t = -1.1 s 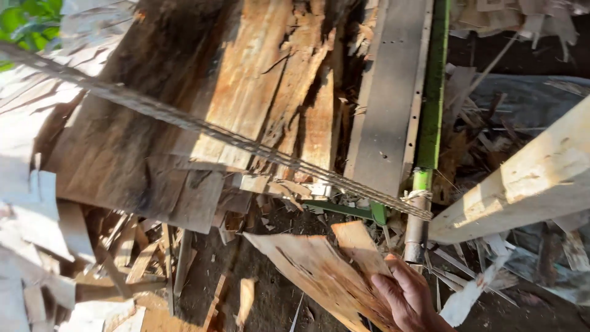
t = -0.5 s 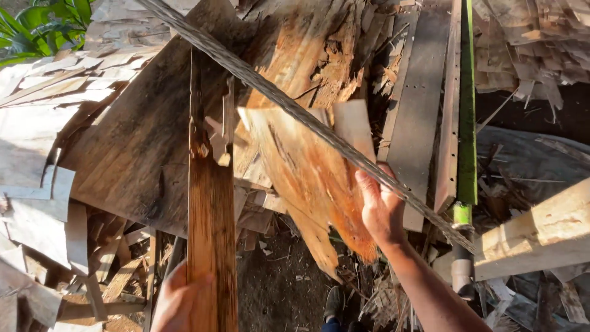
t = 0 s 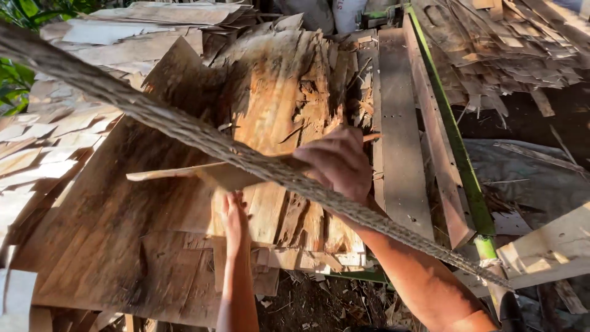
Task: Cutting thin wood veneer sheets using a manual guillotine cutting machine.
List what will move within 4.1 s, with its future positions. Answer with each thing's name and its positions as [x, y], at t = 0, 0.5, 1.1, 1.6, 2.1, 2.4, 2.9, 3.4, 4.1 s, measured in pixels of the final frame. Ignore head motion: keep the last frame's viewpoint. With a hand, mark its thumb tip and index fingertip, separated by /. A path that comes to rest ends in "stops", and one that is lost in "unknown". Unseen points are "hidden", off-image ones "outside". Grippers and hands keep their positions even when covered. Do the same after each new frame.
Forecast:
orange-brown veneer piece with holes: [235, 172] [361, 212] [393, 196] [400, 178] [396, 173] [393, 180] [387, 201] [396, 204] [417, 167]
long narrow veneer strip: [218, 207] [231, 192] stops
green guillotine blade lever with handle: [444, 138] [444, 138] [450, 155] [446, 156] [437, 160] [445, 163] [445, 153] stops
left hand: [236, 187]/[236, 181] [315, 241]/[319, 228] [381, 239]/[381, 235] [384, 217]/[383, 212] [386, 217]/[383, 213] [380, 218]/[376, 212] [352, 253]/[349, 248] [377, 254]/[372, 247] [417, 224]/[398, 204]
right hand: [302, 159]/[307, 152] [403, 250]/[409, 228] [484, 296]/[483, 276] [471, 290]/[483, 268] [461, 304]/[473, 286] [472, 304]/[478, 287] [470, 290]/[480, 278] [472, 287]/[480, 274] [469, 287]/[486, 260]

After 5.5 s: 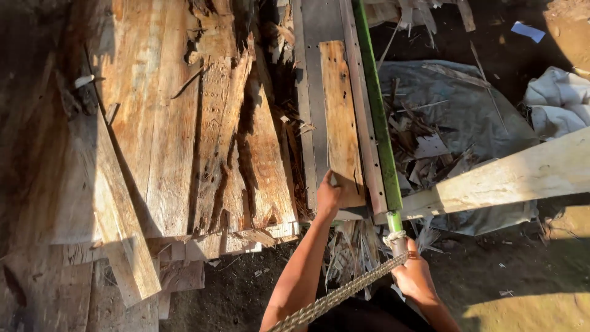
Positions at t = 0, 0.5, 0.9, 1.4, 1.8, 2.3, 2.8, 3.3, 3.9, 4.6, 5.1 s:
orange-brown veneer piece with holes: [341, 124] [335, 131] [327, 130] [318, 147] [314, 138] [331, 140] [337, 130] [344, 125] [346, 105] [338, 128] [309, 161]
green guillotine blade lever with handle: [373, 115] [384, 119] [383, 119] [388, 129] [388, 122] [389, 117] [381, 122] [376, 120] [376, 115] [385, 120] [363, 113]
left hand: [341, 190]/[329, 170] [333, 199]/[323, 184] [320, 198]/[315, 184] [340, 212]/[320, 196] [364, 205]/[327, 185] [343, 203]/[328, 178] [343, 199]/[329, 170] [348, 188]/[335, 160] [350, 174]/[337, 152] [345, 196]/[330, 180] [326, 242]/[321, 227]
right hand: [395, 263]/[401, 237] [400, 263]/[407, 240] [402, 262]/[411, 241] [403, 264]/[410, 242] [404, 266]/[411, 244] [403, 262]/[412, 242] [401, 265]/[406, 238] [395, 263]/[402, 241] [389, 258]/[401, 243] [401, 261]/[410, 246] [394, 255]/[404, 245]

